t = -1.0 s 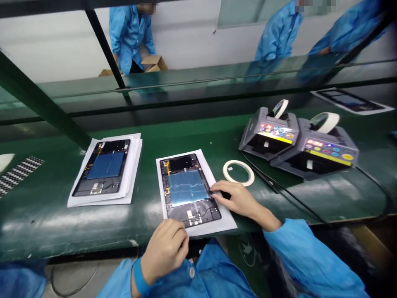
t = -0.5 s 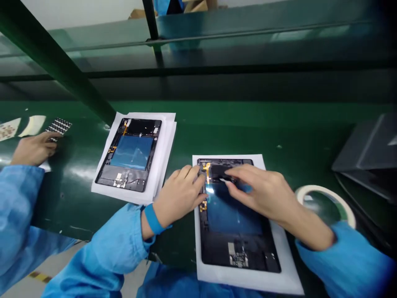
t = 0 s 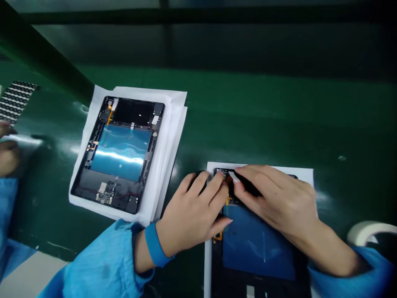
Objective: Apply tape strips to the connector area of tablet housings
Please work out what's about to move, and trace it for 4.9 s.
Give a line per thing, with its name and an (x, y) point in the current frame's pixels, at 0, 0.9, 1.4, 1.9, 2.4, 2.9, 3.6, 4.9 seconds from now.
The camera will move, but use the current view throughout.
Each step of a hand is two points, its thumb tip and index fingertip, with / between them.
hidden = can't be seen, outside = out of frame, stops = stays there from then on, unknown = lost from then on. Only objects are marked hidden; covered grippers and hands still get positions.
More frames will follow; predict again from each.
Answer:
small white tape strip: (233, 176) (229, 177) (223, 176) (236, 174) stops
small white tape strip: hidden hidden hidden hidden outside (335, 233) (301, 203) (304, 192)
left hand: (230, 220)/(227, 184) (230, 218)/(228, 186) (227, 217)/(225, 184) (230, 207)/(230, 177) (230, 206)/(229, 177) (231, 210)/(237, 189) (292, 200)/(280, 200) (290, 195)/(279, 197)
right hand: (238, 180)/(238, 173) (234, 181)/(231, 175) (237, 185)/(229, 173) outside outside (343, 250)/(328, 233) (303, 220)/(293, 194) (305, 197)/(308, 190)

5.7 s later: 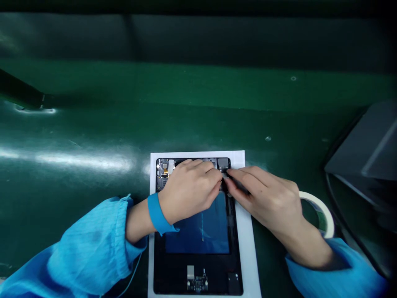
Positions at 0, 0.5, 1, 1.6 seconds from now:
black tablet housing with blue film: (197, 223) (197, 223) (197, 223) (200, 231)
small white tape strip: (171, 165) (171, 165) (169, 170) (166, 177)
small white tape strip: (224, 175) (222, 186) (225, 188) (225, 201)
left hand: (219, 180)/(214, 183) (220, 185)/(215, 185) (200, 204)/(203, 196) (170, 263)/(163, 269)
right hand: (228, 179)/(229, 174) (228, 188)/(226, 185) (230, 214)/(227, 190) (236, 227)/(229, 207)

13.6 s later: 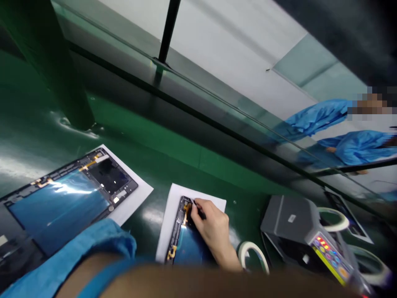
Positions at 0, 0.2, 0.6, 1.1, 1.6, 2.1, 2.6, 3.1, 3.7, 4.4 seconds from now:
small white tape strip: hidden hidden hidden hidden (309, 255) (309, 255) (312, 252) (237, 235) (226, 228) (223, 228)
right hand: (191, 208)/(193, 201) (194, 209)/(197, 200) (197, 205)/(196, 202) (195, 205)/(194, 202) (192, 205)/(191, 203) (205, 218)/(199, 206) (308, 256)/(316, 254) (244, 242)/(239, 233) (233, 239)/(229, 225) (229, 241)/(225, 224)

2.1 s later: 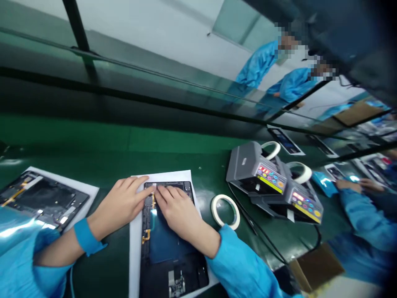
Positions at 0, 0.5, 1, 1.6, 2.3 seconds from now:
small white tape strip: (257, 187) (260, 187) (201, 202) (194, 200) (192, 201)
left hand: (142, 196)/(154, 188) (144, 196)/(155, 187) (173, 202)/(171, 196) (190, 199)/(188, 202) (191, 200)/(189, 203)
right hand: (167, 202)/(160, 193) (258, 191)/(262, 187) (206, 205)/(201, 199) (200, 207)/(195, 197) (197, 210)/(192, 197)

